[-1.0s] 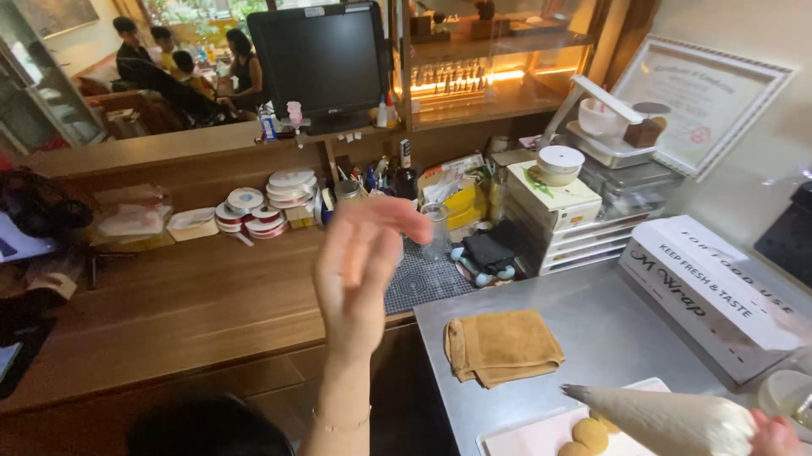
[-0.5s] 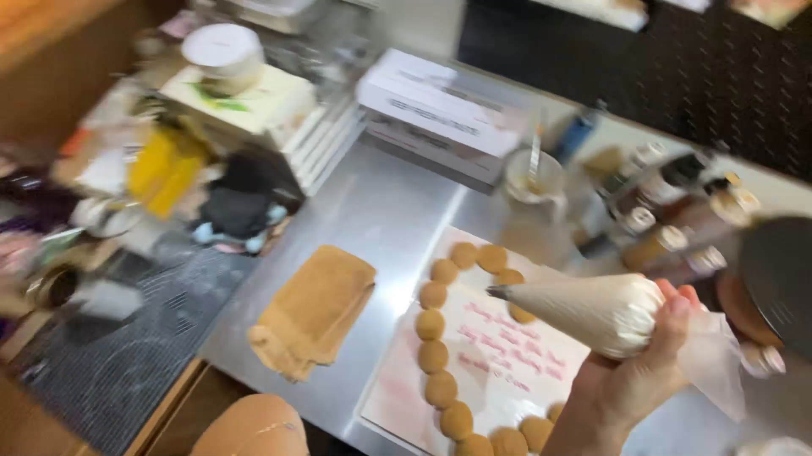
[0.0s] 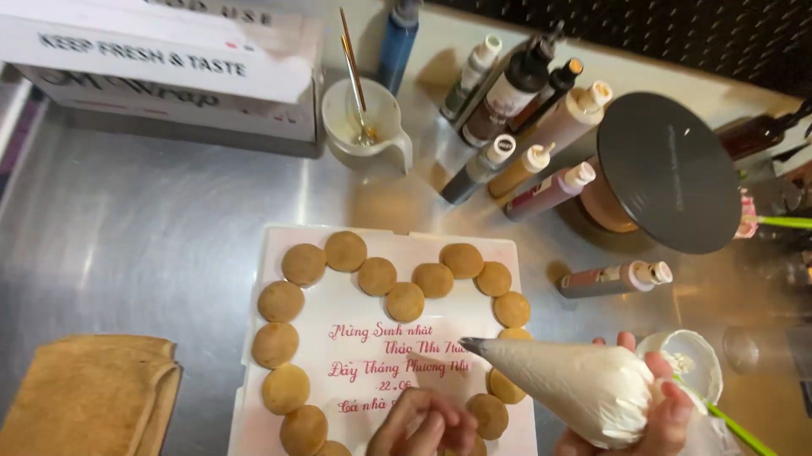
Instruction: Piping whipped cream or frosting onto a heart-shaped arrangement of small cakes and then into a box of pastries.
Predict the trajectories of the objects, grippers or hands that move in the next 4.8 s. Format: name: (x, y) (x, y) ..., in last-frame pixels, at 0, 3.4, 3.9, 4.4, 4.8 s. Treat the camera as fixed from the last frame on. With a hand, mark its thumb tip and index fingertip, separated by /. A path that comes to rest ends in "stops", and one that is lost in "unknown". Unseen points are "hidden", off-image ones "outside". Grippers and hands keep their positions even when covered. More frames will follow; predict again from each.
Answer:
piping bag of white cream: (577, 384) (508, 306) (515, 304) (506, 281) (488, 278)
left hand: (431, 448)/(450, 436) (455, 302)/(488, 296) (460, 301)/(491, 300) (448, 279)/(457, 267) (445, 274)/(469, 269)

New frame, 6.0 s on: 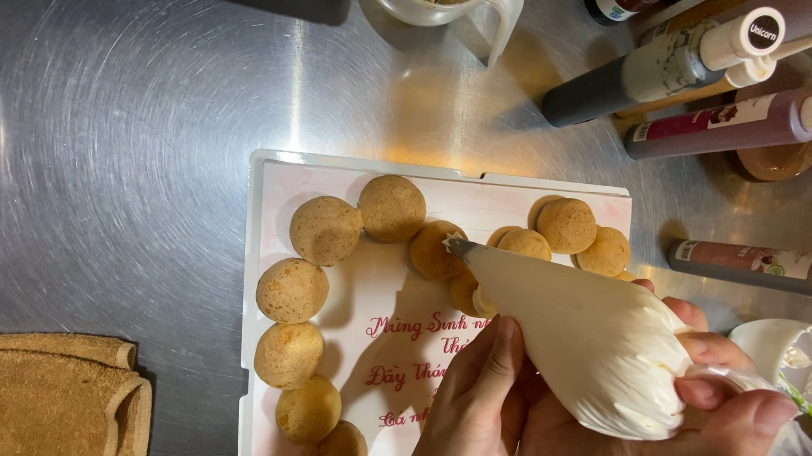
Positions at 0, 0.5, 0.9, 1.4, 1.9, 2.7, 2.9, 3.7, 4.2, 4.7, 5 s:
piping bag of white cream: (586, 338) (578, 350) (578, 357) (592, 334) (581, 302) (552, 298) (555, 299) (554, 314) (559, 307) (553, 302) (512, 307)
left hand: (503, 316)/(550, 293) (490, 330)/(539, 303) (493, 337)/(541, 311) (511, 316)/(562, 301) (496, 304)/(526, 260) (463, 293)/(526, 274) (455, 295)/(512, 272) (459, 302)/(512, 274) (468, 297)/(522, 277) (449, 315)/(487, 248) (401, 299)/(457, 264)
right hand: (774, 425)/(672, 404) (768, 430)/(662, 415) (754, 431)/(661, 416) (771, 408)/(678, 401) (769, 397)/(668, 366) (747, 375)/(650, 332) (773, 369)/(658, 357) (754, 373)/(648, 364) (771, 367)/(662, 357) (741, 356)/(633, 362) (709, 358)/(608, 366)

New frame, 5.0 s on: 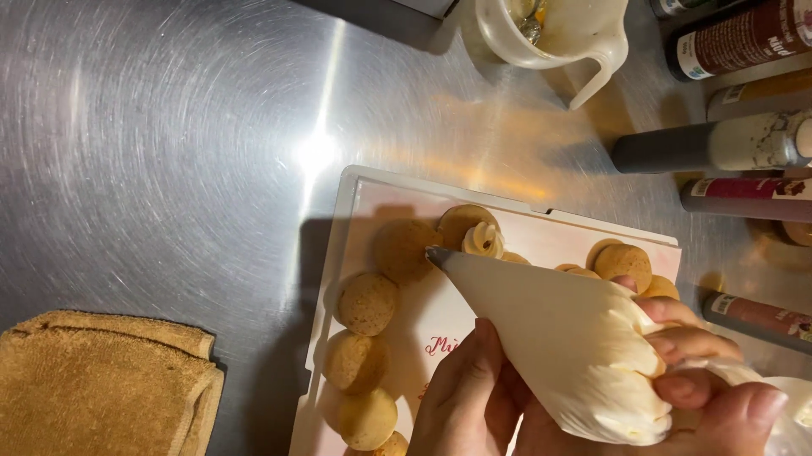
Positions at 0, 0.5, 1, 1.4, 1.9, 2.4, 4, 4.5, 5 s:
piping bag of white cream: (571, 342) (577, 337) (570, 344) (562, 347) (569, 344) (585, 326) (542, 364) (547, 365) (560, 357)
left hand: (474, 323)/(521, 295) (483, 316)/(534, 298) (470, 323)/(529, 288) (467, 327)/(524, 304) (479, 327)/(531, 307) (477, 317)/(538, 300) (447, 351)/(494, 331) (454, 350)/(507, 334) (458, 337)/(514, 324)

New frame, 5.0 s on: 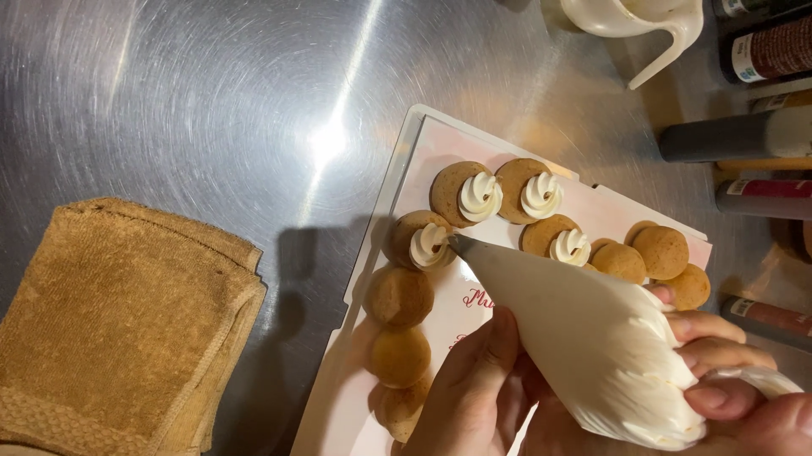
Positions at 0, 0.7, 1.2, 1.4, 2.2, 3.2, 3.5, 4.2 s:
piping bag of white cream: (594, 342) (572, 371) (578, 377) (577, 376) (558, 386) (583, 393) (599, 425) (570, 434)
left hand: (494, 311)/(547, 307) (473, 358)/(530, 335) (470, 352)/(533, 336) (470, 353)/(536, 338) (450, 376)/(513, 342) (452, 369)/(512, 341) (492, 419)/(530, 370) (484, 409)/(529, 393)
right hand: outside (696, 433)/(666, 415) (700, 443)/(684, 435) (692, 446)/(684, 442) (708, 452)/(667, 432) unknown

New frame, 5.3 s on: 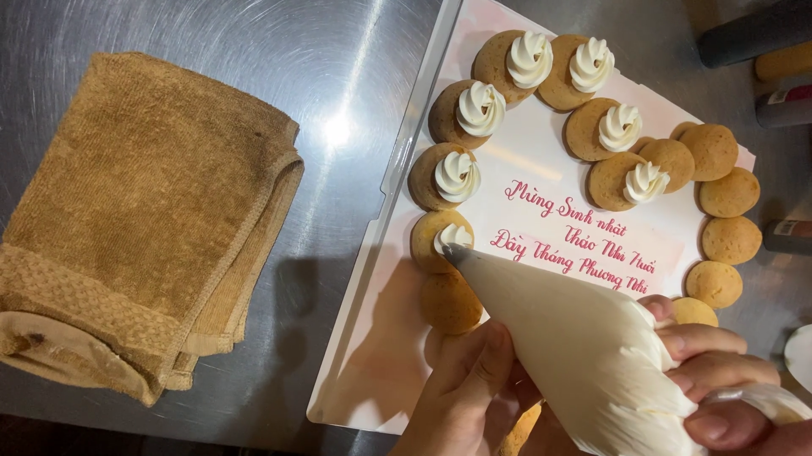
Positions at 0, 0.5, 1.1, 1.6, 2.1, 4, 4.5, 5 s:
piping bag of white cream: (586, 352) (588, 356) (607, 345) (599, 371) (598, 372) (630, 421) (601, 439) (604, 439)
left hand: (493, 329)/(542, 317) (498, 337)/(550, 323) (511, 317)/(567, 312) (512, 356)/(564, 336) (505, 348)/(560, 336) (537, 400)/(580, 358) (513, 397)/(563, 379) (513, 398)/(568, 383)
right hand: (710, 424)/(702, 415) (721, 426)/(701, 423) (733, 426)/(717, 415) (758, 425)/(701, 419) (741, 444)/(720, 436) outside unknown

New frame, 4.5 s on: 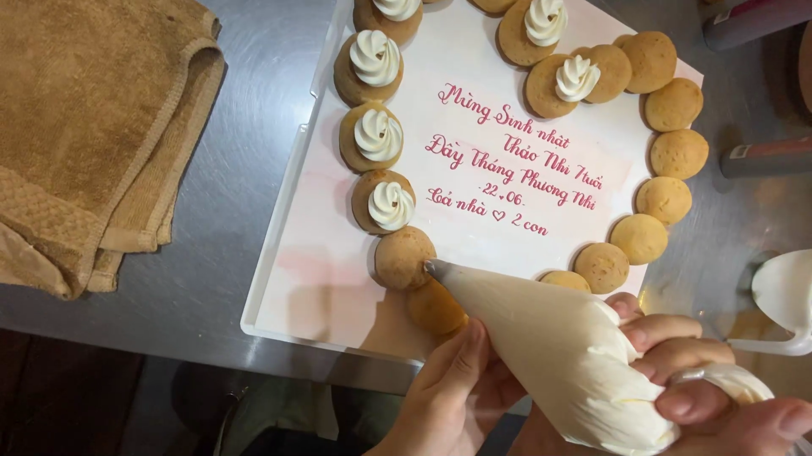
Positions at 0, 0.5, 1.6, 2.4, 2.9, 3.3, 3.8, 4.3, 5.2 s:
piping bag of white cream: (558, 357) (559, 355) (556, 374) (588, 359) (583, 394) (591, 396) (578, 398) (573, 405) (622, 423)
left hand: (470, 321)/(524, 308) (469, 321)/(528, 310) (465, 349)/(520, 340) (481, 349)/(537, 318) (503, 365)/(556, 350) (499, 356)/(556, 348) (485, 366)/(544, 361) (482, 380)/(544, 375) (567, 445)/(597, 388)

